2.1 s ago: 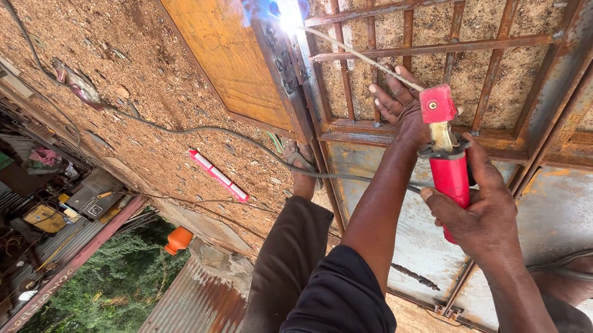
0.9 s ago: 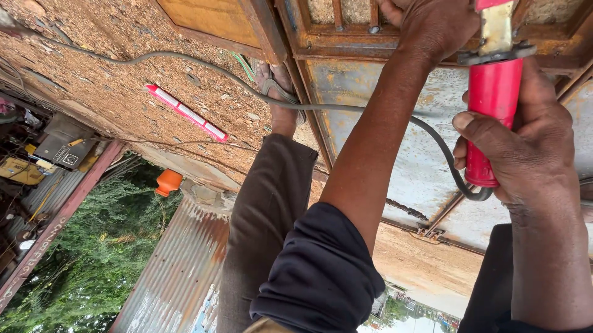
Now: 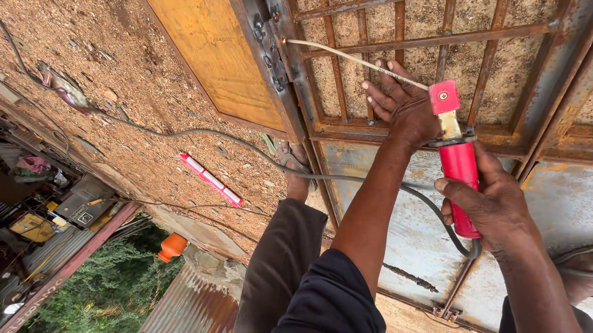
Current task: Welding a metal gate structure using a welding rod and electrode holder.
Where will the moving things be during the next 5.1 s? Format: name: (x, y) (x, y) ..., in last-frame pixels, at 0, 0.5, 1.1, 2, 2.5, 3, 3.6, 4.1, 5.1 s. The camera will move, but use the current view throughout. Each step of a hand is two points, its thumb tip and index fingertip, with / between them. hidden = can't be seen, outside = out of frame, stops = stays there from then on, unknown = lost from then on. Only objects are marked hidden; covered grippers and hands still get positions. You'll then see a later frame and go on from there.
red electrode holder with welding rod: (457, 157) (491, 162) (479, 152) (464, 146) (417, 176) (479, 157) (465, 157) (465, 157) (403, 193)
left hand: (459, 115)/(394, 66) (458, 107)/(445, 111) (457, 106)/(445, 96) (449, 116)/(417, 62) (457, 108)/(419, 64) (459, 103)/(447, 108) (458, 112)/(426, 62) (462, 115)/(428, 74) (460, 117)/(432, 81)
right hand: (439, 188)/(455, 142) (469, 186)/(485, 160) (457, 174)/(474, 130) (447, 179)/(456, 138) (431, 194)/(450, 143) (455, 177)/(471, 144) (446, 184)/(467, 134) (448, 179)/(456, 147) (411, 207)/(426, 172)

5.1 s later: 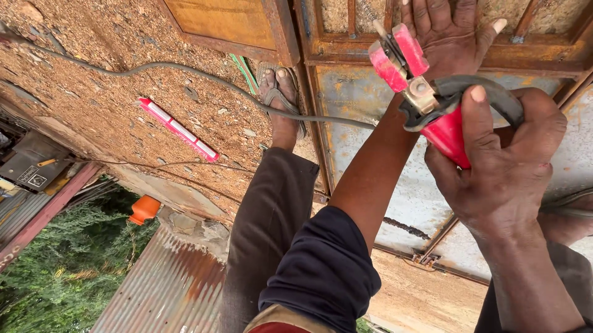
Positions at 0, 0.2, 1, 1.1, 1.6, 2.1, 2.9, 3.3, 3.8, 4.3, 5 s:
red electrode holder with welding rod: (437, 116) (516, 101) (465, 93) (464, 96) (490, 81) (513, 87) (490, 89) (489, 90) (491, 88) (516, 78) (513, 75)
left hand: (496, 30)/outside (499, 43)/outside (491, 32)/outside (490, 36)/outside (477, 42)/outside (476, 42)/(473, 6) (482, 42)/outside (483, 44)/outside (479, 46)/outside (481, 53)/outside (486, 61)/outside
right hand: (439, 138)/(485, 78) (460, 141)/(499, 83) (431, 124)/(505, 48) (431, 130)/(499, 57) (458, 113)/(528, 38) (482, 117)/(514, 58) (469, 122)/(493, 64) (469, 123)/(487, 69) (470, 122)/(489, 67) (466, 124)/(532, 37) (506, 106)/(492, 75)

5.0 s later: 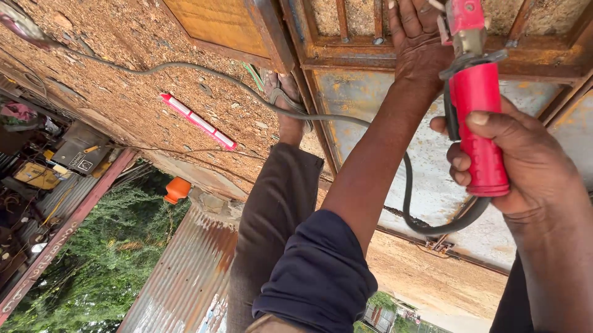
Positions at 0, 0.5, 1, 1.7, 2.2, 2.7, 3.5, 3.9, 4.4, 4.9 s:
red electrode holder with welding rod: (475, 93) (492, 97) (477, 91) (462, 92) (464, 92) (469, 91) (482, 81) (475, 86) (467, 87) (465, 89)
left hand: (478, 60)/outside (470, 39)/(464, 32) (465, 54)/outside (472, 44)/outside (470, 56)/outside (471, 57)/outside (468, 38)/outside (468, 56)/(466, 30) (474, 48)/outside (473, 48)/outside
right hand: (464, 126)/(461, 88) (464, 131)/(482, 79) (454, 125)/(478, 66) (444, 125)/(463, 71) (446, 125)/(461, 75) (450, 125)/(467, 71) (454, 122)/(474, 68) (454, 116)/(474, 64) (447, 118)/(471, 56) (447, 122)/(468, 63)

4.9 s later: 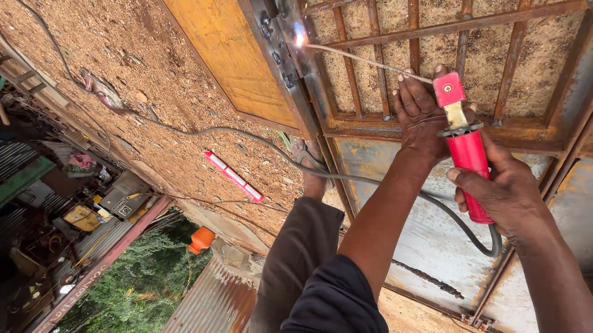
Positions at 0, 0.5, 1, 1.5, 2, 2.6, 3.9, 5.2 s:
red electrode holder with welding rod: (465, 148) (466, 144) (469, 141) (486, 147) (530, 263) (444, 269) (380, 186) (382, 187)
left hand: (475, 114)/(442, 68) (474, 129)/(449, 75) (473, 120)/(440, 72) (466, 112)/(459, 116) (468, 115)/(466, 122) (399, 264)/(401, 240) (381, 242)/(378, 216) (383, 244)/(380, 216)
right hand: (451, 176)/(467, 127) (451, 173)/(471, 122) (454, 169)/(473, 119) (458, 170)/(468, 136) (518, 289)/(545, 245) (414, 291)/(458, 253) (364, 212)/(409, 166) (365, 215)/(412, 167)

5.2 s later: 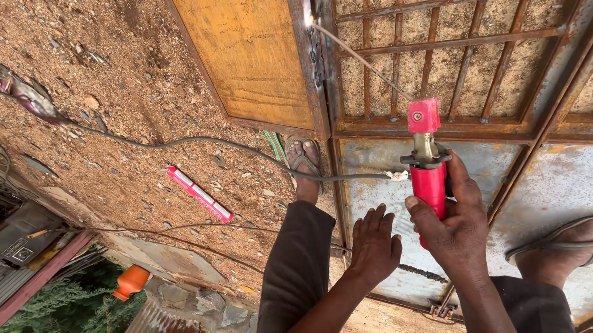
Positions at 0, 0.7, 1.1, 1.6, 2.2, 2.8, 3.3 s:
red electrode holder with welding rod: (427, 174) (425, 174) (436, 175) (425, 227) (401, 212) stops
left hand: (397, 238)/(388, 214) (398, 238)/(389, 213) (399, 238)/(392, 214) (388, 217)/(402, 208) (380, 218)/(392, 208) (380, 223)/(394, 215) (382, 220)/(394, 214)
right hand: (412, 201)/(454, 154) (411, 201)/(450, 157) (420, 204)/(462, 158) (410, 251)/(444, 218) (389, 234)/(418, 200) stops

